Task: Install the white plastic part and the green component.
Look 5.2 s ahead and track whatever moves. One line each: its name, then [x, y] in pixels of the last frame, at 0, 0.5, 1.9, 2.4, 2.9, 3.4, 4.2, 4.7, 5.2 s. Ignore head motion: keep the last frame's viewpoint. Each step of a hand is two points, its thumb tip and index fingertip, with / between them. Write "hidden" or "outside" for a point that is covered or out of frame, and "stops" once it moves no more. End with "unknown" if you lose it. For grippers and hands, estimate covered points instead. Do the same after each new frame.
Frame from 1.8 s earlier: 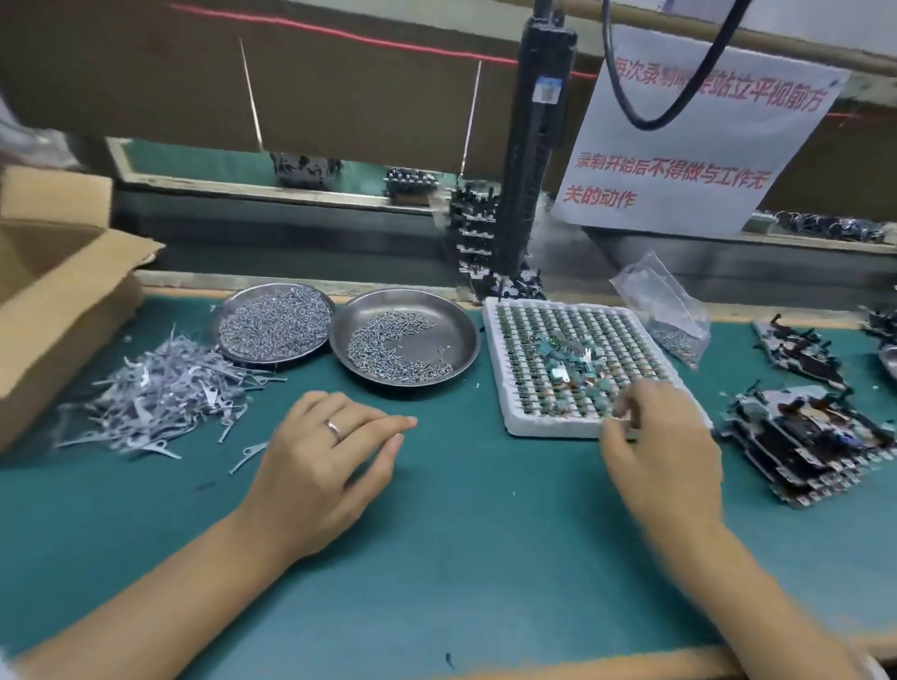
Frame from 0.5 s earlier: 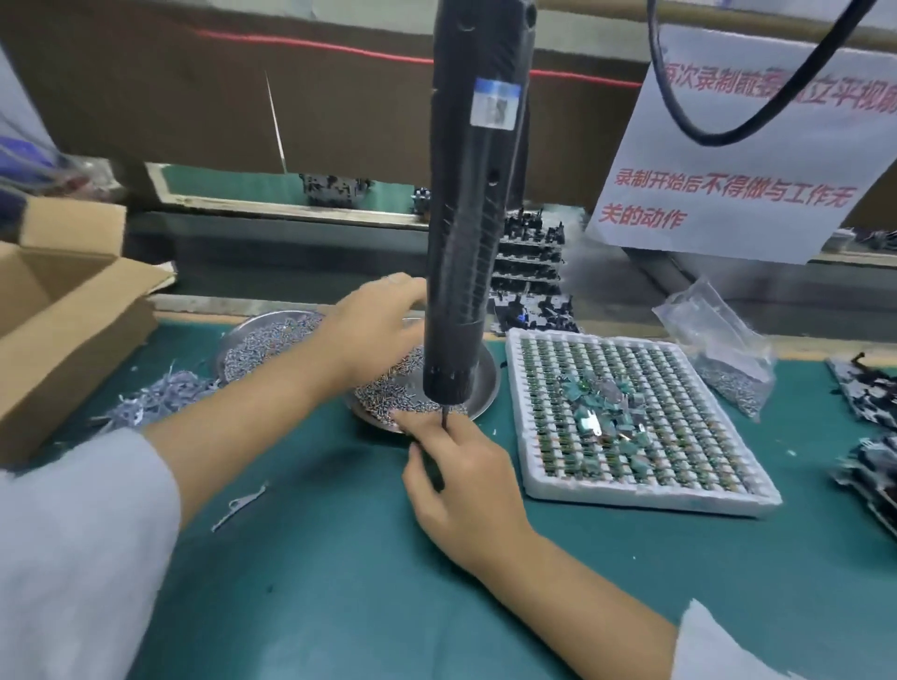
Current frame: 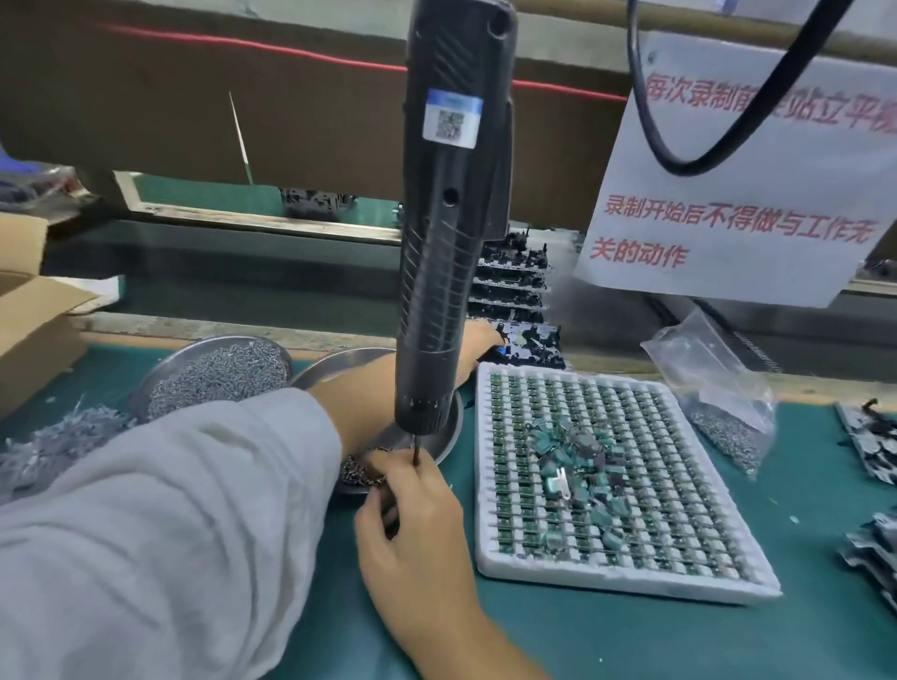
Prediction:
white plastic lever: hidden hidden [232, 555] [290, 555] [290, 585] [279, 595] [287, 594] [277, 588] [277, 588]
right hand: [367, 491]/[345, 453] [366, 492]/[343, 456] [280, 565]/[278, 523] [288, 567]/[273, 538] [317, 567]/[298, 548] [303, 608]/[293, 581] [334, 548]/[320, 559] [345, 525]/[335, 531] [337, 530]/[328, 538]

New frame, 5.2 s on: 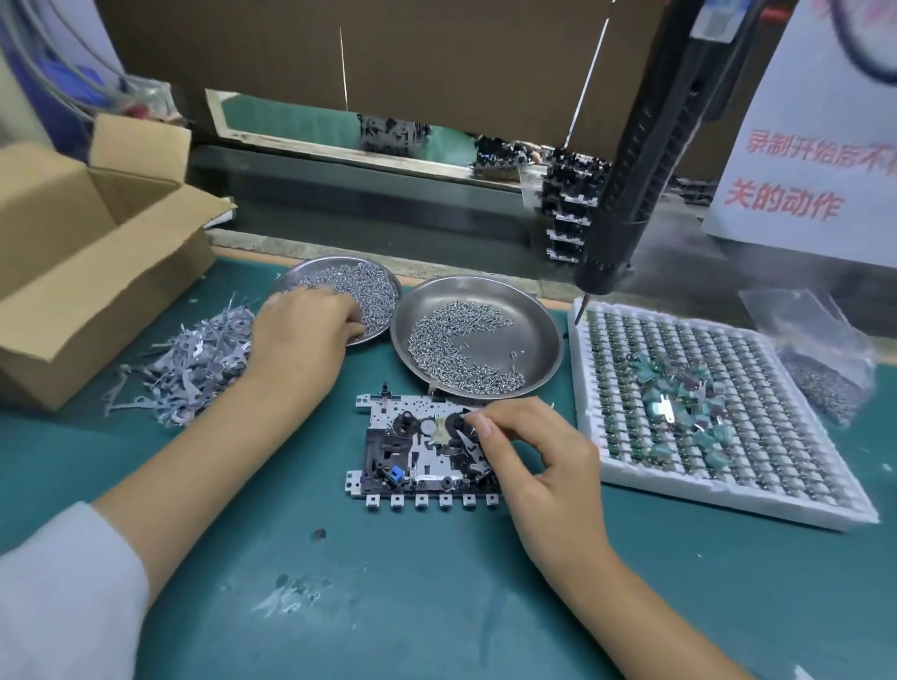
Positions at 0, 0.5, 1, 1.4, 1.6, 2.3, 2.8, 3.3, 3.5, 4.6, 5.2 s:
left hand: [360, 313]/[355, 313] [341, 300]/[332, 301] [365, 314]/[383, 300] [486, 382]/[502, 328] [488, 386]/[497, 317] [482, 389]/[495, 314] [502, 389]/[501, 333] [489, 396]/[511, 334] [490, 397]/[515, 338] [485, 397]/[517, 346] [487, 397]/[508, 333]
right hand: [476, 421]/[465, 428] [478, 420]/[466, 430] [481, 415]/[465, 416] [485, 408]/[477, 382] [490, 407]/[482, 387] [494, 403]/[480, 391] [510, 396]/[500, 381] [500, 398]/[486, 381] [499, 400]/[488, 385] [496, 405]/[488, 390] [498, 405]/[492, 381]

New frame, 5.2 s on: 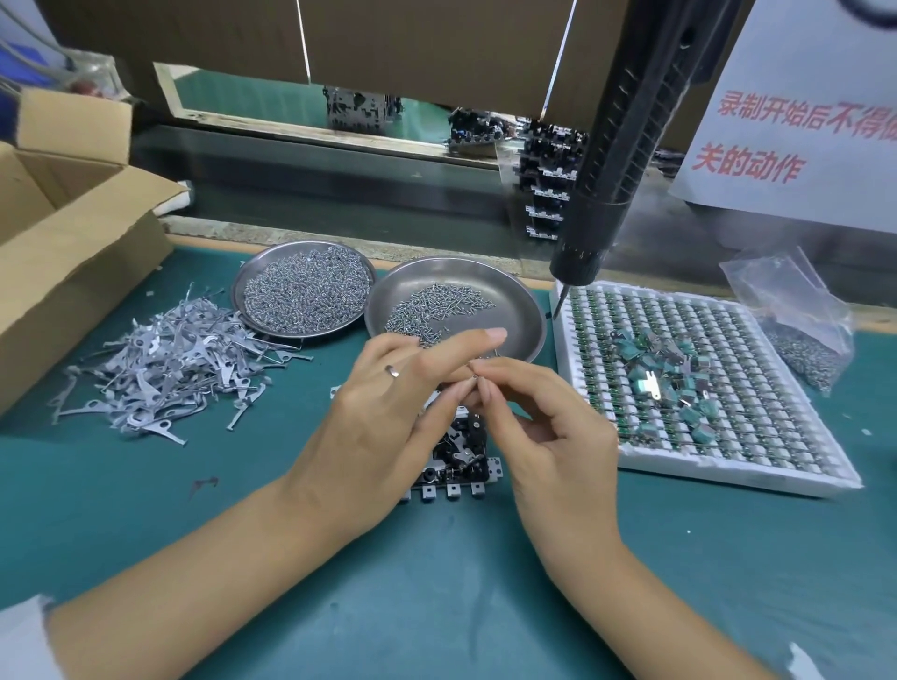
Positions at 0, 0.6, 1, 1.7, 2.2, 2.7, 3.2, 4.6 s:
left hand: [467, 382]/[486, 312] [474, 384]/[498, 324] [384, 315]/[392, 298] [465, 389]/[478, 357] [369, 321]/[380, 342] [414, 366]/[416, 345] [417, 363]/[416, 352] [420, 366]/[426, 349]
right hand: [480, 390]/[472, 365] [478, 386]/[463, 368] [491, 375]/[491, 364] [478, 388]/[456, 387] [454, 358]/[453, 334] [459, 333]/[455, 331] [429, 360]/[410, 361] [639, 382]/[644, 359]

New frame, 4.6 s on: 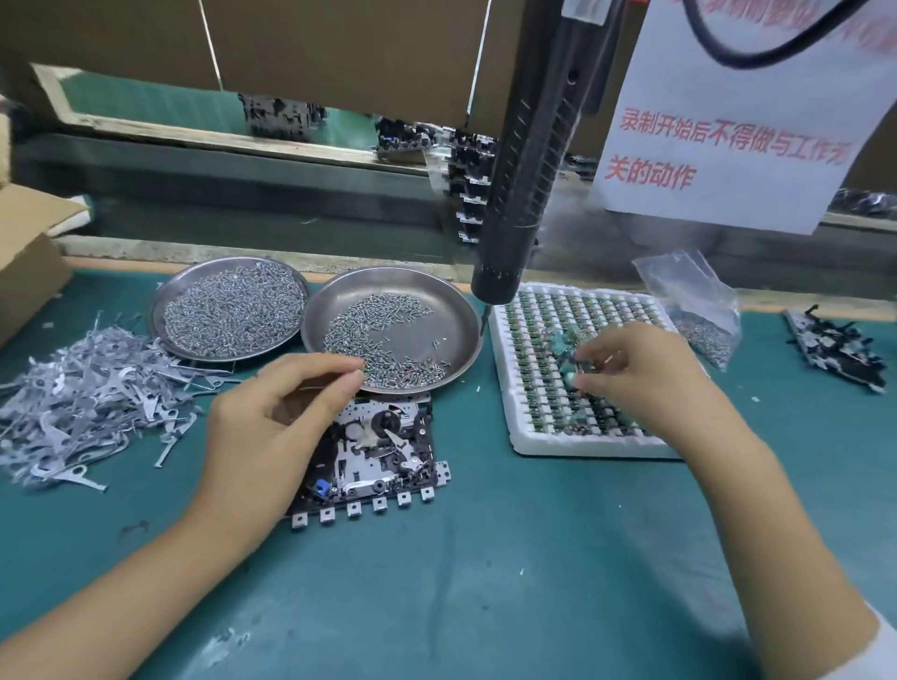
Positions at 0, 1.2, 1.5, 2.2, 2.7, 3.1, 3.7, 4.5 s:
small green and metal component: [569, 372] [398, 394] [393, 396] [382, 411] [369, 438] [363, 458] [355, 485] [363, 473]
left hand: [360, 381]/[365, 364] [375, 398]/[382, 365] [380, 405]/[390, 378] [391, 413]/[380, 371] [381, 451]/[388, 398] [319, 420]/[331, 402] [352, 499]/[364, 440] [368, 496]/[373, 466]
right hand: [569, 375]/[572, 354] [396, 413]/[394, 379] [396, 410]/[388, 381] [391, 413]/[377, 393] [383, 450]/[372, 433] [365, 487]/[352, 469] [367, 494]/[348, 468] [487, 227]/[577, 168]

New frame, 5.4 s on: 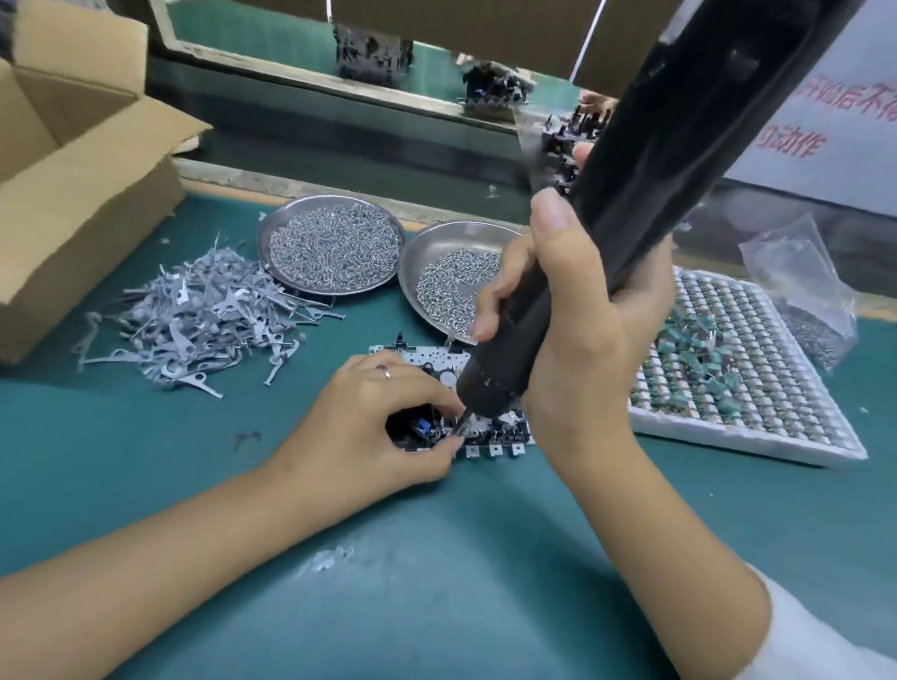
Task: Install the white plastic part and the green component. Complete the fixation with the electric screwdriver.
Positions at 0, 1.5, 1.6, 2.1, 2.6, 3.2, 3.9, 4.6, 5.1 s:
black electric screwdriver: [652, 168] [636, 187] [636, 186] [821, 21] stops
black and silver cassette mechanism: [448, 401] [448, 401] [448, 401] [448, 401] [486, 420] outside outside stops
black and silver cassette mechanism: [572, 133] [572, 133] [572, 133] [572, 133] [572, 133] [572, 133] [572, 133] [551, 87] [530, 40]
left hand: [461, 442]/[466, 419] [461, 441]/[470, 412] [461, 441]/[470, 409] [471, 440]/[476, 406] [442, 365]/[455, 346] [459, 400]/[460, 372] [488, 242]/[497, 231] unknown
right hand: [531, 202]/[559, 219] [532, 212]/[565, 220] [532, 214]/[565, 224] [617, 340]/[645, 312] [396, 489]/[403, 463] outside/[887, 495] [504, 380]/[492, 357] [536, 369]/[512, 350] [554, 343]/[561, 281]

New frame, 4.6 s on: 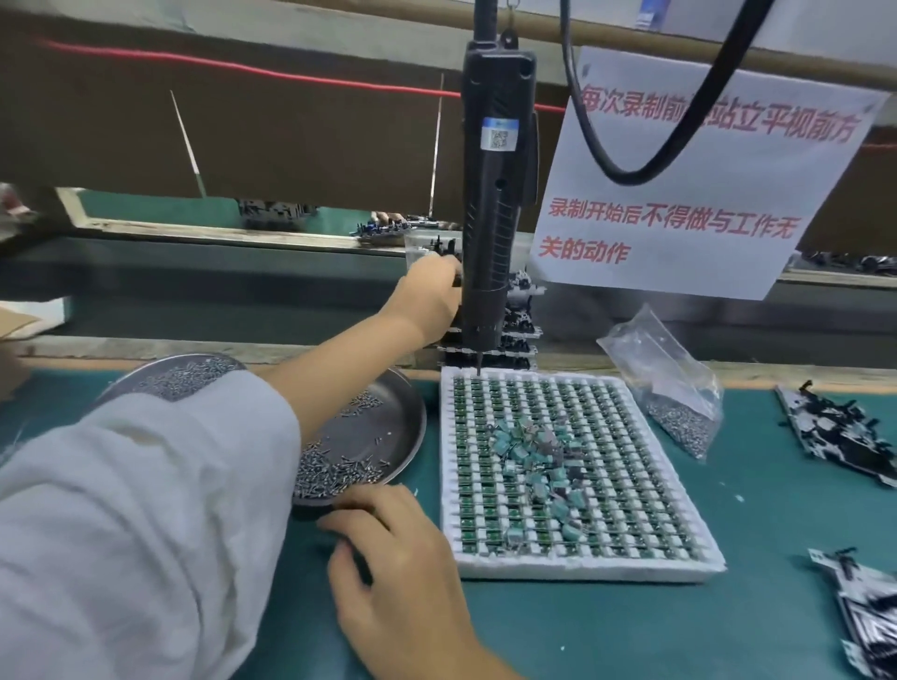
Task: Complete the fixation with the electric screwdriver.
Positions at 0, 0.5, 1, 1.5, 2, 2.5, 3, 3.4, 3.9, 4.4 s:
black and silver cassette mechanism: [399, 238] [313, 225] [299, 590] [271, 586] [240, 614] stops
white plastic lever: hidden hidden hidden hidden [174, 587] [247, 608] [247, 623] stops
right hand: [344, 530]/[324, 509] [354, 501]/[349, 436] [251, 636]/[264, 540] [247, 658]/[250, 572] [257, 584]/[243, 569] [292, 593]/[261, 581] [291, 611]/[264, 608] [275, 637]/[262, 624] [283, 623]/[268, 613] [287, 596]/[268, 590]

